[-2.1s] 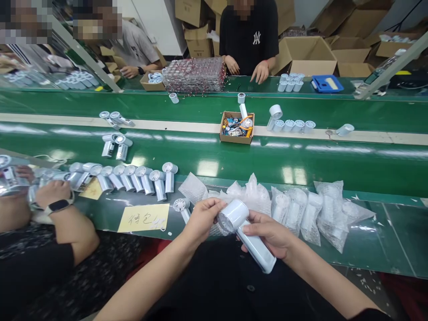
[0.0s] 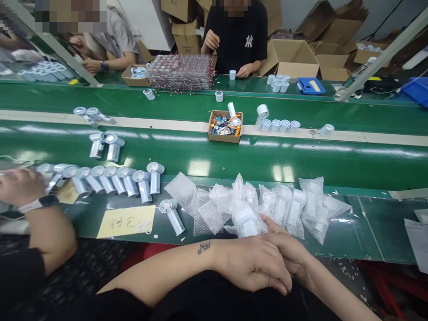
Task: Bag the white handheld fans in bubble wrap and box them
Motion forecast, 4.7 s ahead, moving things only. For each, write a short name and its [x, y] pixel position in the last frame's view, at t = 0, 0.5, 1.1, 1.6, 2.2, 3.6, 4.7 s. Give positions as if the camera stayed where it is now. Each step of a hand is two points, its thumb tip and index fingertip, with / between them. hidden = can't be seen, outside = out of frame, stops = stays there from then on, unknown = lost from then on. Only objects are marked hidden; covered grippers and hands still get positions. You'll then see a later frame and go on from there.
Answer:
white handheld fan: [249, 226] [294, 200] [303, 203] stops
white handheld fan: [173, 216] [169, 218] [337, 221] [317, 260] [288, 252] [298, 247] [293, 235]
bubble wrap bag: [245, 214] [294, 198] [302, 203] stops
bubble wrap bag: hidden hidden hidden hidden [267, 219] [275, 203] [269, 194]
left hand: [280, 289]/[284, 302] [171, 213]/[156, 217] [283, 204]/[278, 206] [278, 216]/[278, 221] [266, 216]/[266, 219] [275, 236]/[278, 228] [269, 206]/[264, 208]
right hand: [261, 233]/[258, 211] [285, 203]/[307, 193] [337, 208]/[322, 204] [314, 250]/[291, 236] [285, 244]/[271, 232] [287, 222]/[283, 223] [288, 228]/[280, 224]

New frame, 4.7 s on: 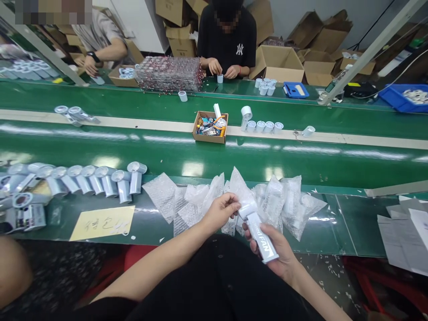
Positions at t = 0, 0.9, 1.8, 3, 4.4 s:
white handheld fan: [258, 231] [251, 229] [249, 220] [253, 214] [213, 201]
white handheld fan: [136, 177] [136, 177] [136, 177] [136, 177] [127, 173]
bubble wrap bag: [243, 193] [239, 196] [246, 198] [253, 205] [212, 204]
left hand: [241, 204]/[237, 206] [230, 212]/[235, 209] [232, 207]/[237, 202] [245, 205]/[247, 205] [136, 183]/[139, 192]
right hand: [256, 224]/[251, 222] [250, 219]/[253, 221] [250, 213]/[249, 212] [263, 211]/[262, 216] [205, 203]/[209, 203]

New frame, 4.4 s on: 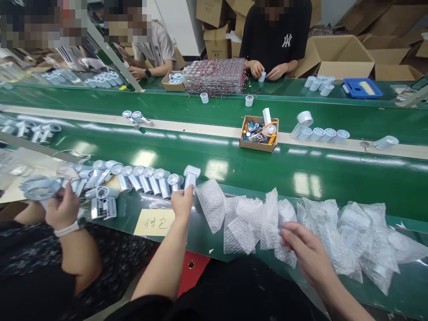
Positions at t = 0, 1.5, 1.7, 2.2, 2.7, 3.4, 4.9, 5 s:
white handheld fan: [191, 179] [270, 256] [304, 278] [376, 311] outside [317, 227] hidden hidden
white handheld fan: hidden hidden hidden [193, 249] [193, 249] [194, 219] [239, 260] [252, 270]
bubble wrap bag: hidden [241, 226] [243, 210] [306, 235] [348, 291] [309, 222] hidden hidden
left hand: [193, 188]/[194, 196] [236, 215]/[236, 213] [258, 235]/[260, 235] [309, 268]/[311, 274] outside [202, 223]/[197, 230] [220, 225]/[220, 229] [220, 222]/[219, 226]
right hand: [281, 227]/[278, 224] [260, 252]/[257, 216] [272, 261]/[267, 218] [320, 250]/[316, 252] [380, 301]/[347, 271] [297, 224]/[307, 206] [236, 253]/[230, 232] [244, 259]/[238, 233]

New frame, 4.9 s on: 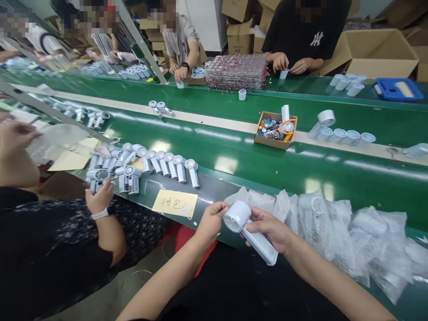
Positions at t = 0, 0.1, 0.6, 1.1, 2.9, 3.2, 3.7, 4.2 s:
white handheld fan: [249, 231] [260, 241] [307, 265] [335, 279] [363, 216] hidden hidden hidden
white handheld fan: [193, 173] [193, 173] [193, 173] [193, 173] hidden [284, 223] [293, 260] [311, 266]
bubble wrap bag: [237, 202] [238, 202] [261, 213] [274, 200] [361, 214] hidden hidden hidden
bubble wrap bag: hidden hidden hidden hidden [255, 219] [257, 217] [259, 206] [285, 202]
left hand: [231, 207]/[230, 211] [231, 204]/[230, 208] [266, 219]/[259, 221] [287, 239]/[292, 242] unknown
right hand: [245, 230]/[239, 214] [251, 236]/[247, 216] [292, 259]/[276, 232] [307, 259]/[295, 235] [338, 217]/[350, 211] [285, 210]/[280, 208] [301, 262]/[284, 232] [316, 257]/[307, 239]

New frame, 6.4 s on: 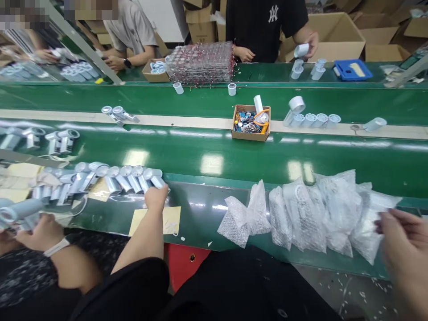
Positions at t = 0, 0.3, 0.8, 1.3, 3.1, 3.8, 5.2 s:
white handheld fan: [157, 180] [252, 209] [293, 260] [307, 263] [249, 203] stops
white handheld fan: [142, 179] [142, 179] [142, 179] [142, 179] [197, 183] [361, 285] outside
bubble wrap bag: [234, 223] [238, 215] [234, 214] [265, 208] [250, 206] stops
bubble wrap bag: [258, 210] [258, 210] [258, 210] [258, 210] [258, 210] [270, 199] outside
left hand: [169, 183]/[165, 187] [236, 222]/[238, 225] [244, 229]/[247, 231] [273, 248]/[276, 254] [198, 190]/[197, 197] [279, 217]/[278, 219] outside
right hand: [358, 217]/[357, 213] [253, 198]/[250, 196] [290, 258]/[273, 235] [297, 251]/[294, 243] [255, 205]/[253, 201] [370, 286]/[333, 234] outside

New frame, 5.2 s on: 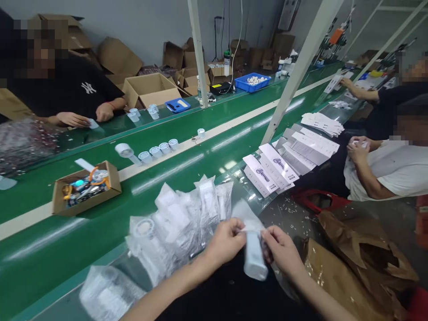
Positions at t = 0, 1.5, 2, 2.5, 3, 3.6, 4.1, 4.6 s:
white handheld fan: [253, 248] hidden [224, 156] [241, 148] [243, 151] [232, 157] [229, 133] [231, 133]
bubble wrap bag: [247, 225] hidden [214, 170] [231, 161] [233, 159] [229, 162] [228, 135] [231, 133]
white fan box: [260, 175] [233, 159] [234, 160] [238, 169] [239, 166] [233, 161] [227, 134] [230, 133]
white fan box: [253, 181] [253, 181] [253, 181] [253, 181] [253, 181] [258, 181] [246, 167] [249, 175]
right hand: [261, 232]/[265, 243] [240, 157]/[232, 135] [234, 168]/[233, 152] [239, 174]/[237, 161] [240, 176]/[237, 161] [247, 171]/[247, 157] [249, 161]/[246, 142] [250, 176]/[252, 171]

